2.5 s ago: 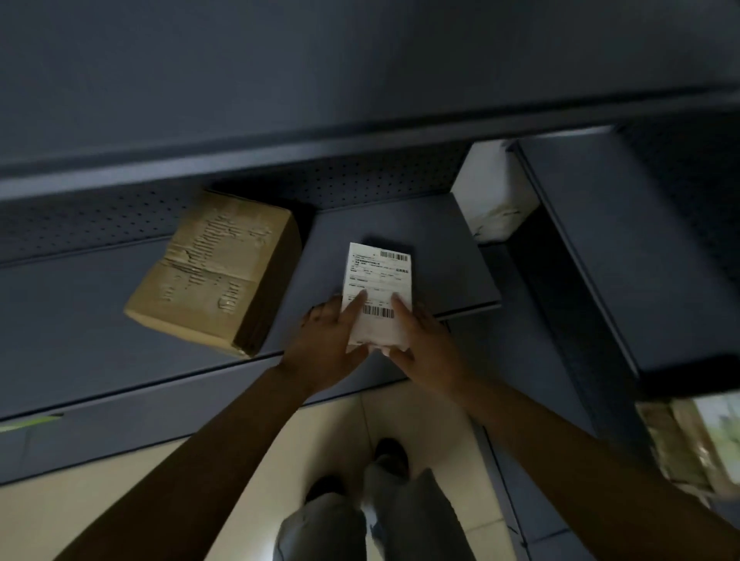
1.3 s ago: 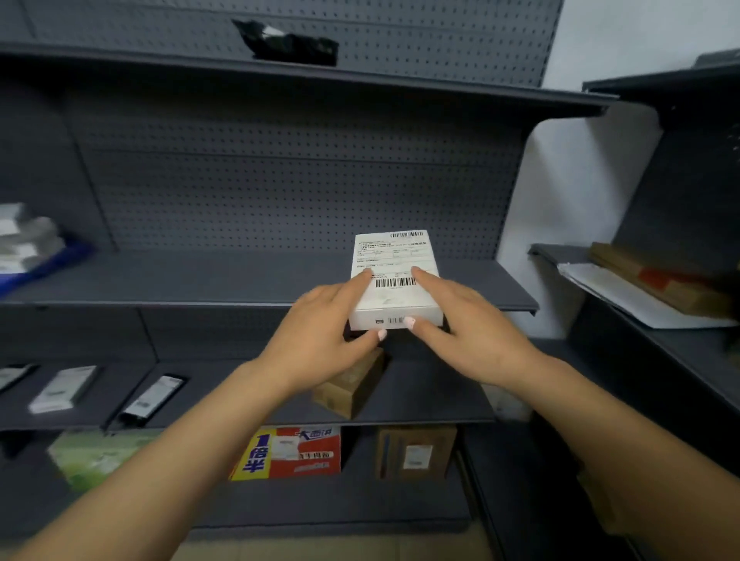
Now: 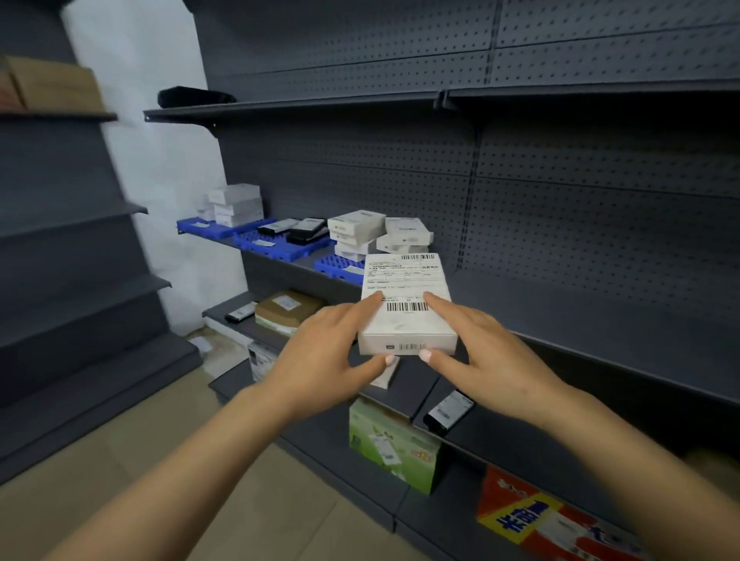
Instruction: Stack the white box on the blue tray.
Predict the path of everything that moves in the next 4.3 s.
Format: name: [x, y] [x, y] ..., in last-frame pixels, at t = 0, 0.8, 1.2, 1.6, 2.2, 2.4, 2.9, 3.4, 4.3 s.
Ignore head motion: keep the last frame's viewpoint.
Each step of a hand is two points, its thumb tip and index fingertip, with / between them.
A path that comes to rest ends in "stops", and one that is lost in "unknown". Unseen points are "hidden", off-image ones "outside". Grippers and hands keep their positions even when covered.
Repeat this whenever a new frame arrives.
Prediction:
white labelled box: [405, 302] [355, 225] [346, 208] [349, 211] stops
left hand: [395, 353]/[384, 283] [347, 245]/[343, 216] [332, 221]/[336, 200] [333, 223]/[340, 201] [331, 218]/[340, 194] [347, 248]/[360, 227] [377, 337]/[388, 327] [376, 380]/[376, 365] [384, 385]/[387, 372]
right hand: [421, 348]/[424, 284] [361, 244]/[364, 214] [345, 222]/[353, 199] [343, 222]/[355, 204] [341, 224]/[354, 203] [353, 245]/[366, 226] [400, 357]/[416, 346] [416, 405]/[438, 397] [418, 420]/[429, 408]

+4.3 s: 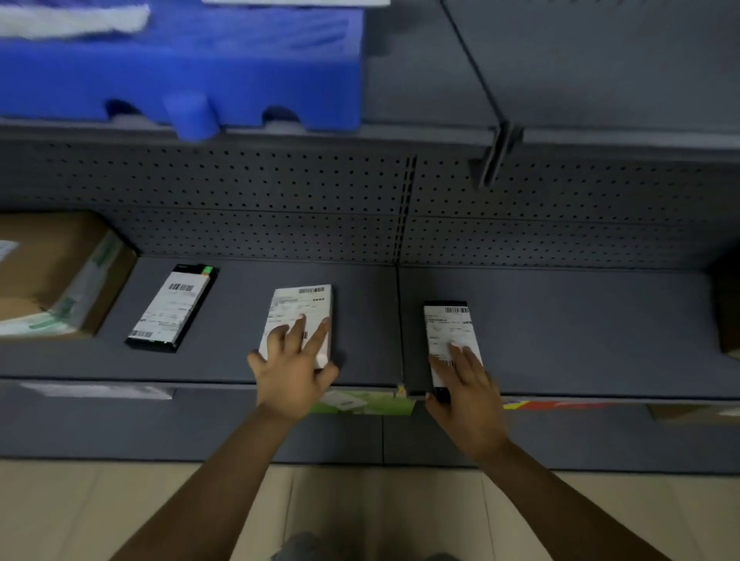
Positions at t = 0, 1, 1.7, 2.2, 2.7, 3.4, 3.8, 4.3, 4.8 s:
white labelled box: [297, 325] outside hidden hidden outside outside stops
black box with white label: [452, 345] outside hidden hidden hidden hidden hidden hidden outside

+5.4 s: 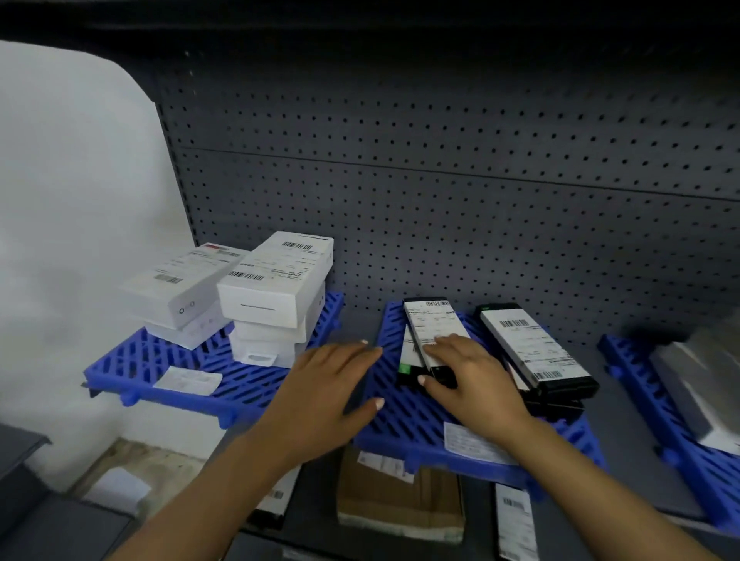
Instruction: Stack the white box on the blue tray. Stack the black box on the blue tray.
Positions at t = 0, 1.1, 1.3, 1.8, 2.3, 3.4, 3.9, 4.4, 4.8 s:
black box with white label and green corner: [516, 523] [516, 523] [516, 523] [516, 523] [512, 519] outside [363, 541] [367, 532] [385, 507]
black box with white label: [277, 495] [277, 495] [277, 495] [277, 495] [277, 495] [277, 495] [277, 495] [277, 495] [280, 476]
left hand: [382, 399]/[378, 348] outside outside outside outside/[465, 560] outside outside/[224, 558] [266, 559]/[263, 503] [297, 516]/[293, 477]
right hand: [420, 378]/[425, 345] outside outside outside outside/[514, 522] outside outside outside/[337, 545] [346, 558]/[357, 521]

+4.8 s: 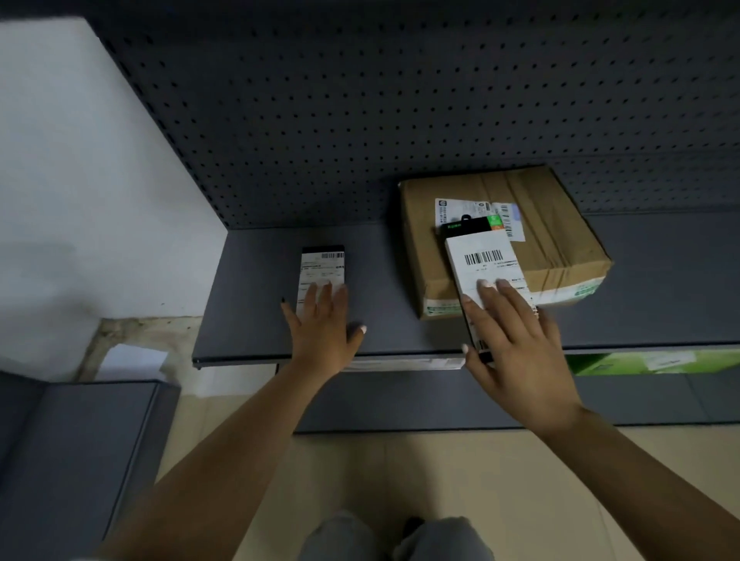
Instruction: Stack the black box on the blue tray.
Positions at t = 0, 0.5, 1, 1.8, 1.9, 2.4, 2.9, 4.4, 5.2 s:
black box with white label and green corner: [488, 280] [519, 289] outside hidden hidden hidden outside outside outside
black box with white label: [320, 286] [322, 296] [350, 275] hidden hidden hidden outside outside outside
left hand: [363, 322]/[340, 282] [346, 352]/[344, 308] [367, 517]/[388, 352] unknown
right hand: [469, 344]/[471, 297] [498, 368]/[496, 313] outside unknown

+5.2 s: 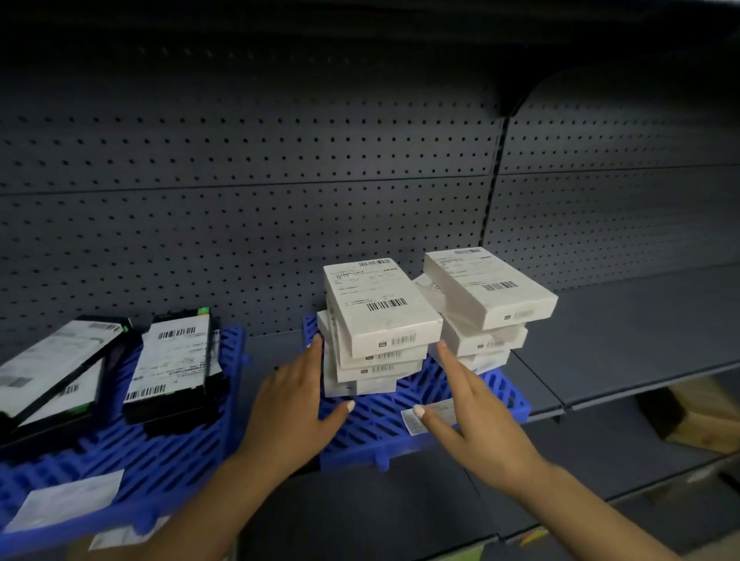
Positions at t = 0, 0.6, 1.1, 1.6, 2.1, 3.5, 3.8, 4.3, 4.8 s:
white labelled box: [380, 304] [380, 304] [352, 296] [338, 284] [331, 278] [333, 276] [347, 276] [347, 270] [345, 268]
white box with barcode: [380, 352] [380, 352] [353, 346] [338, 329] [330, 321] [331, 319] [347, 317] [348, 311] [346, 308]
white box with barcode: [377, 369] [377, 369] [349, 359] [337, 343] [330, 335] [334, 333] [345, 332] [345, 327] [344, 324]
white box with hang tab: [364, 385] [369, 387] [355, 378] [347, 364] [341, 355] [342, 353] stops
left hand: [358, 398]/[316, 326] [357, 404]/[332, 374] [339, 380]/[325, 379] [327, 363]/[321, 356] [318, 353]/[316, 353] [314, 343]/[288, 304] [325, 336]/[316, 306] [324, 333]/[317, 325] [328, 309]/[296, 256]
right hand: [418, 408]/[438, 334] [398, 377]/[402, 351] [379, 370]/[383, 333] [372, 356]/[372, 326] [367, 345]/[363, 312] [362, 338]/[368, 298] [369, 327]/[374, 325] [371, 318]/[375, 323] [378, 306]/[386, 316]

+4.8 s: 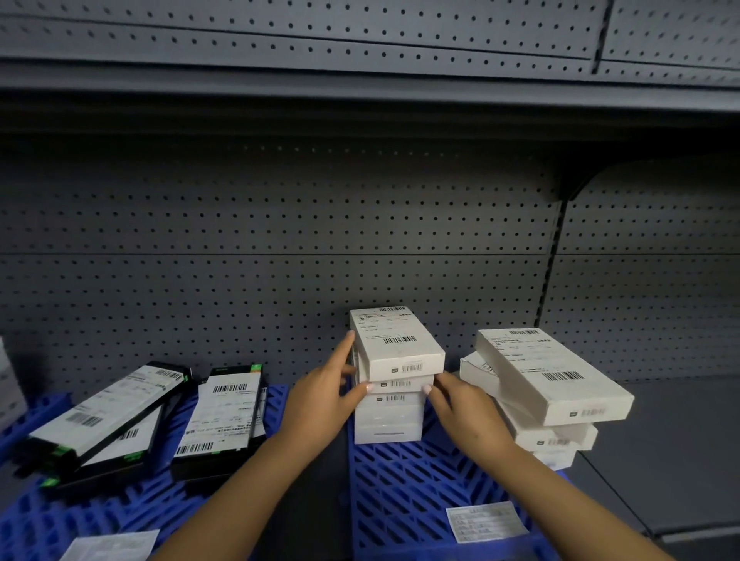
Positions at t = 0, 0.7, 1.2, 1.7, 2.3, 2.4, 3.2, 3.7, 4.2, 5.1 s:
left hand: [375, 381]/[349, 325] [376, 382]/[360, 326] [370, 363]/[363, 322] [376, 388]/[339, 328] [366, 432]/[364, 401] [366, 429]/[365, 402] [377, 414]/[368, 384] [377, 403]/[342, 342] [375, 373]/[362, 325] [379, 372]/[371, 325]
right hand: [426, 382]/[434, 394] [418, 378]/[438, 331] [413, 365]/[413, 334] [411, 384]/[432, 320] [421, 432]/[420, 427] [421, 432]/[423, 426] [412, 421]/[426, 402] [413, 402]/[443, 344] [416, 368]/[420, 330] [416, 371]/[423, 339]

